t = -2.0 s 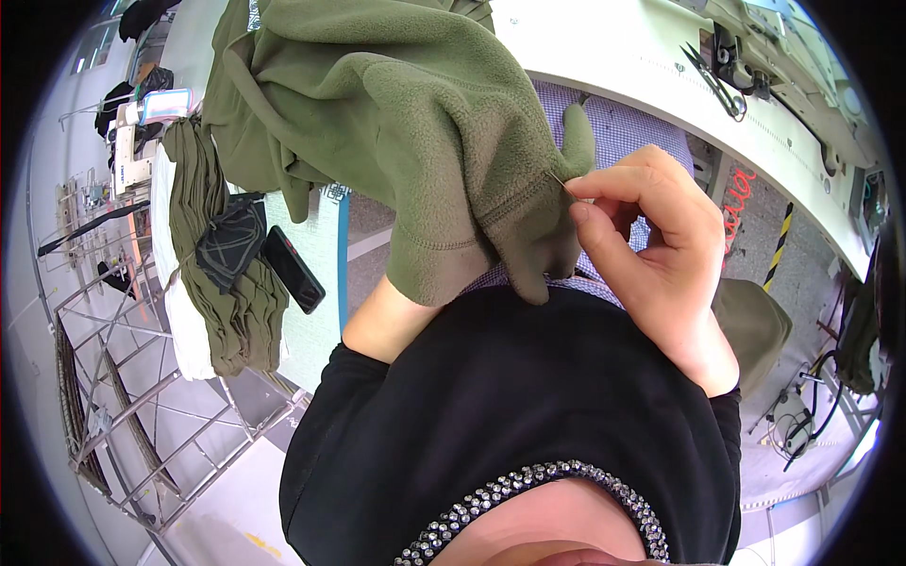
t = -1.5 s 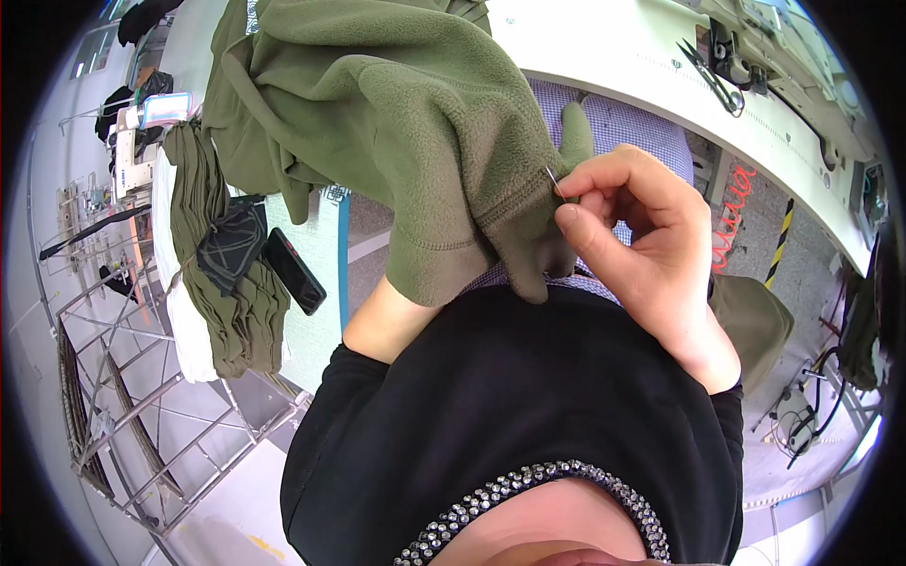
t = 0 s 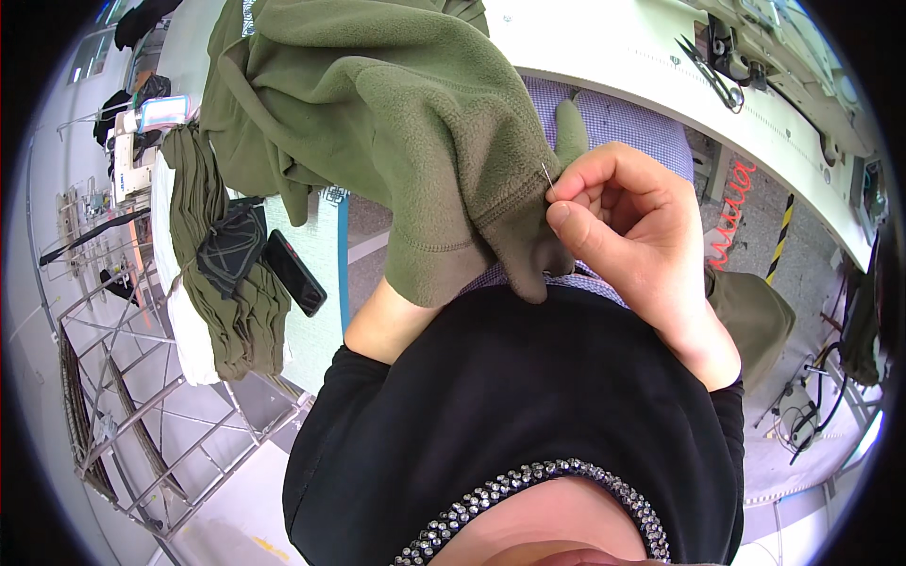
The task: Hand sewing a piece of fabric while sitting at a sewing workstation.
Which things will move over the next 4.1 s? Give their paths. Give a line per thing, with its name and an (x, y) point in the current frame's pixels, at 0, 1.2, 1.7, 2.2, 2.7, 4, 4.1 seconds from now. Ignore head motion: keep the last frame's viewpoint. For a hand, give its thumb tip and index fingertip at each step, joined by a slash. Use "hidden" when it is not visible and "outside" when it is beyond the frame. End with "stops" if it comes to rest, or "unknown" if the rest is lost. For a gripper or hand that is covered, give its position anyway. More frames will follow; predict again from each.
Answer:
left hand: (517, 184)/(538, 153) (480, 153)/(489, 96) (479, 156)/(489, 101) (502, 159)/(484, 95) (467, 151)/(497, 109) (503, 148)/(485, 96) (520, 166)/(504, 103)
right hand: (553, 213)/(558, 202) (548, 220)/(555, 208) (544, 219)/(551, 210) (545, 213)/(550, 206) (552, 205)/(561, 192) (578, 108)/(574, 109) (730, 40)/(699, 49)

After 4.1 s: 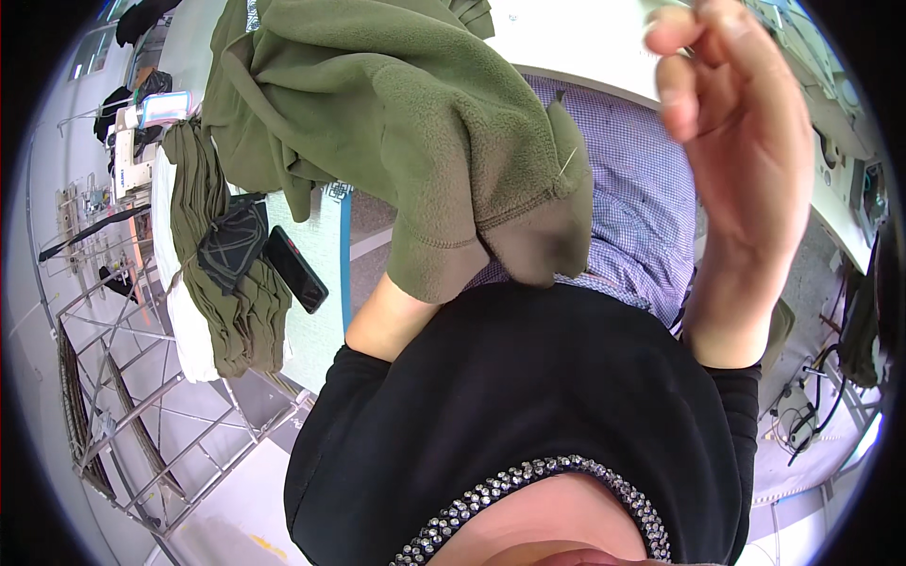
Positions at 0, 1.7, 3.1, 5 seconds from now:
left hand: (527, 163)/(511, 101) (441, 180)/(437, 138) (487, 163)/(499, 122) (458, 186)/(483, 130)

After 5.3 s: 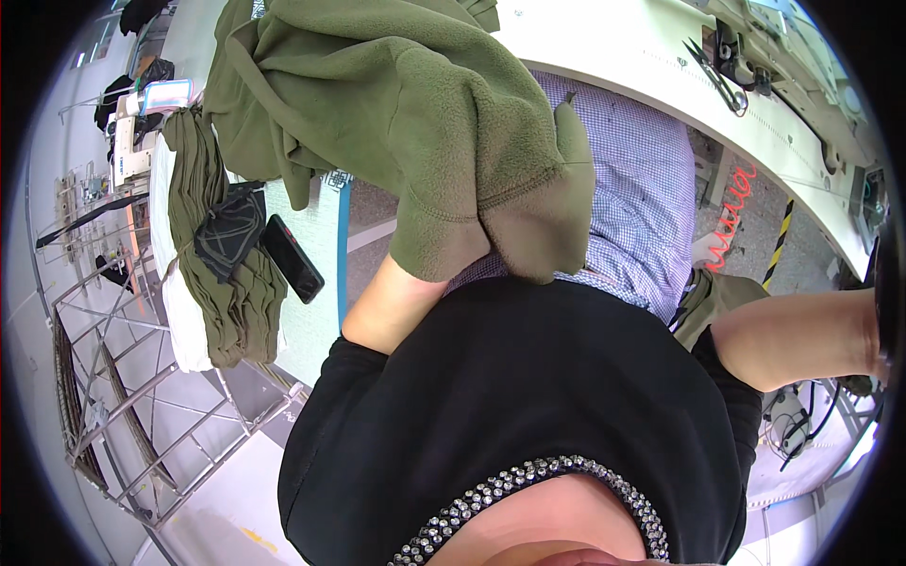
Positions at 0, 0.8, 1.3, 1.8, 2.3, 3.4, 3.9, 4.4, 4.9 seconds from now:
olive green fleece garment: (436, 130) (440, 90) (489, 86) (484, 97) (493, 111) (488, 120) (486, 121) (487, 118) (430, 72)
left hand: (463, 170)/(483, 121) (541, 153)/(552, 87) (552, 104)/(572, 83) (538, 138)/(541, 100) (544, 135)/(604, 111) (554, 117)/(605, 138) (567, 126)/(613, 133) (568, 150)/(603, 125) (541, 138)/(558, 92)

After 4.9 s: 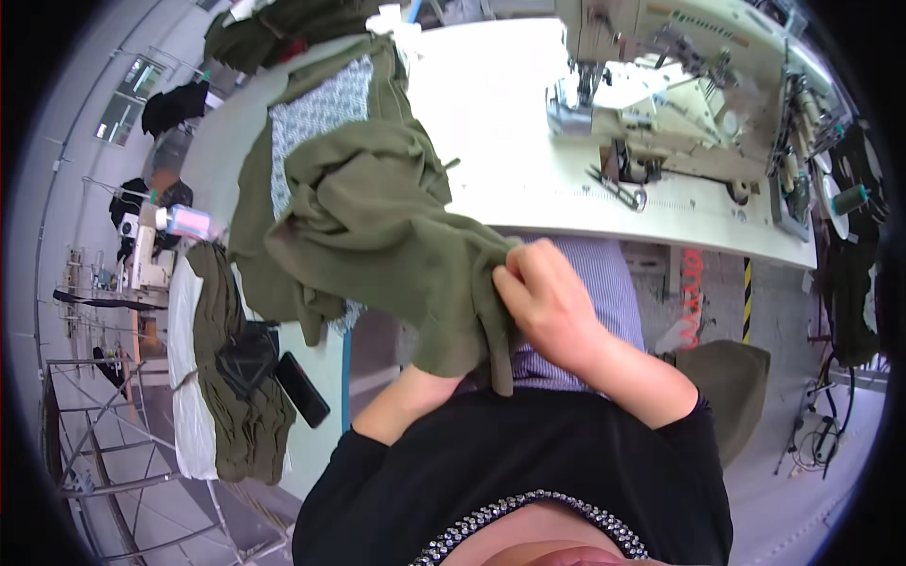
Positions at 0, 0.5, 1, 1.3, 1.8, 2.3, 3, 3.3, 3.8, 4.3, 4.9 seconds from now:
olive green fleece garment: (403, 248) (385, 242) (408, 264) (413, 267) (446, 264) (492, 318) (520, 349) (525, 348) (518, 348) (526, 348) (514, 334)
left hand: (474, 282)/(485, 248) (458, 249)/(466, 219) (460, 333)/(455, 309) (468, 330)/(453, 331) (489, 301)/(494, 267) (487, 299)/(508, 296) (510, 343)/(519, 302) (516, 347)/(520, 304) (520, 344)/(527, 310) (525, 343)/(533, 315) (522, 331)/(536, 298)
right hand: (513, 291)/(503, 269) (500, 316)/(504, 295) (549, 279)/(549, 268) (556, 290)/(554, 280) (563, 291)/(563, 274) (519, 297)/(492, 290) (540, 314)/(523, 316) (549, 320)/(526, 320) unknown

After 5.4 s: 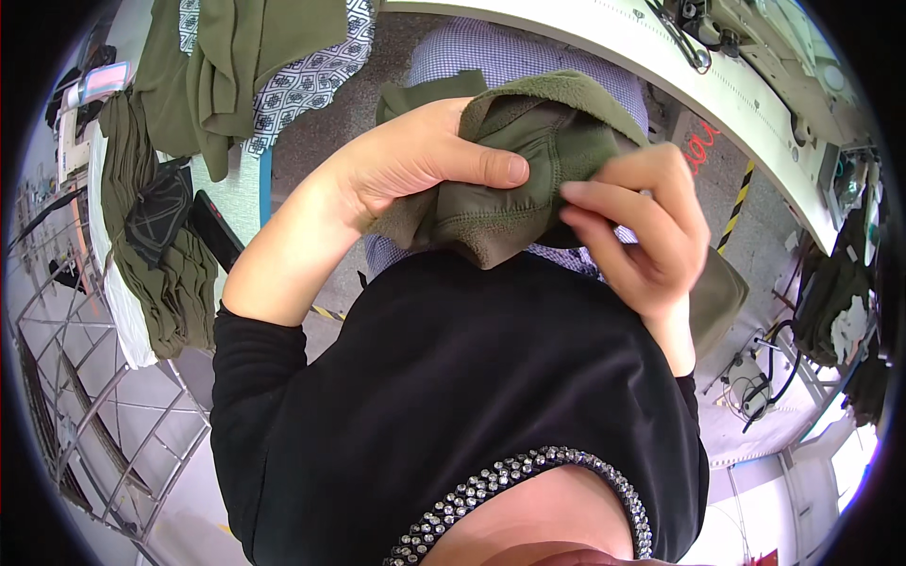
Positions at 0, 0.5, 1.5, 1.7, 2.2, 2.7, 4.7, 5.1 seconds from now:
olive green fleece garment: (512, 173) (504, 167) (511, 157) (512, 157) (512, 156) (516, 152) (532, 135) (530, 135)
left hand: (545, 174)/(564, 136) (548, 185)/(574, 131) (540, 163)/(565, 122) (541, 163)/(564, 123) (543, 163)/(563, 119) (548, 162)/(563, 111) (555, 166)/(543, 66) (554, 164)/(542, 64)
right hand: (598, 202)/(605, 183) (560, 189)/(566, 181) (817, 298)/(806, 247) (805, 431)/(805, 428) (831, 483)/(817, 491) (814, 499)/(809, 498) (609, 190)/(617, 175) (606, 187)/(616, 174)

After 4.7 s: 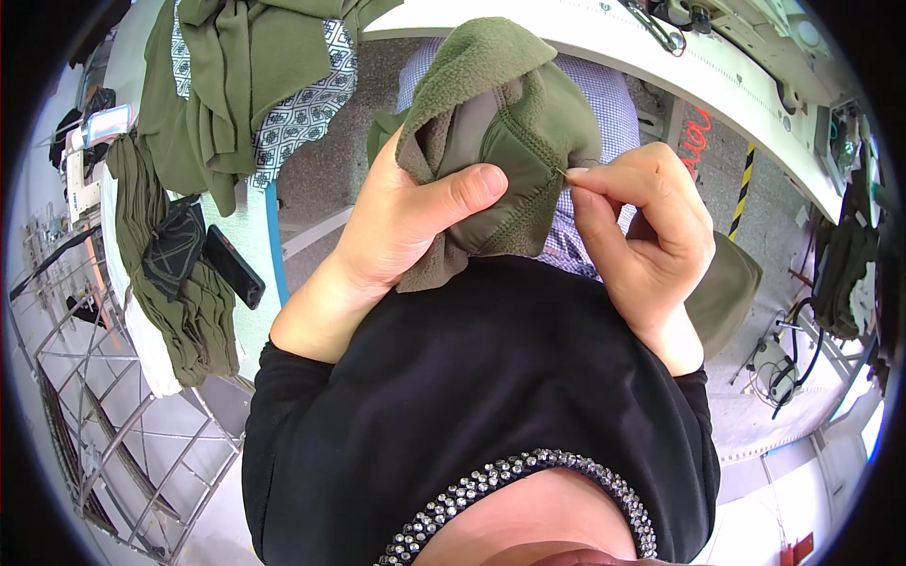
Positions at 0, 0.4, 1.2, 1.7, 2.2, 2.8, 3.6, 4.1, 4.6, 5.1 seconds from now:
sewing needle with thread: (563, 174) (564, 170) (562, 171) (561, 170) (557, 163) (576, 157) (592, 153) (587, 153) (586, 154) (565, 171)
left hand: (515, 173)/(502, 77) (513, 172)/(501, 76) (510, 176)/(507, 89) (510, 176)/(501, 87) (511, 180)/(488, 78) (509, 182)/(487, 73) (512, 180)/(490, 75) (513, 184)/(487, 79) stops
right hand: (582, 188)/(583, 172) (579, 185)/(583, 171) (585, 186)/(590, 168) (589, 184)/(590, 164) (591, 179)/(586, 162) (588, 182)/(598, 156) (602, 167)/(621, 146) (599, 166)/(619, 150) (600, 167)/(619, 153) (591, 170)/(602, 166)

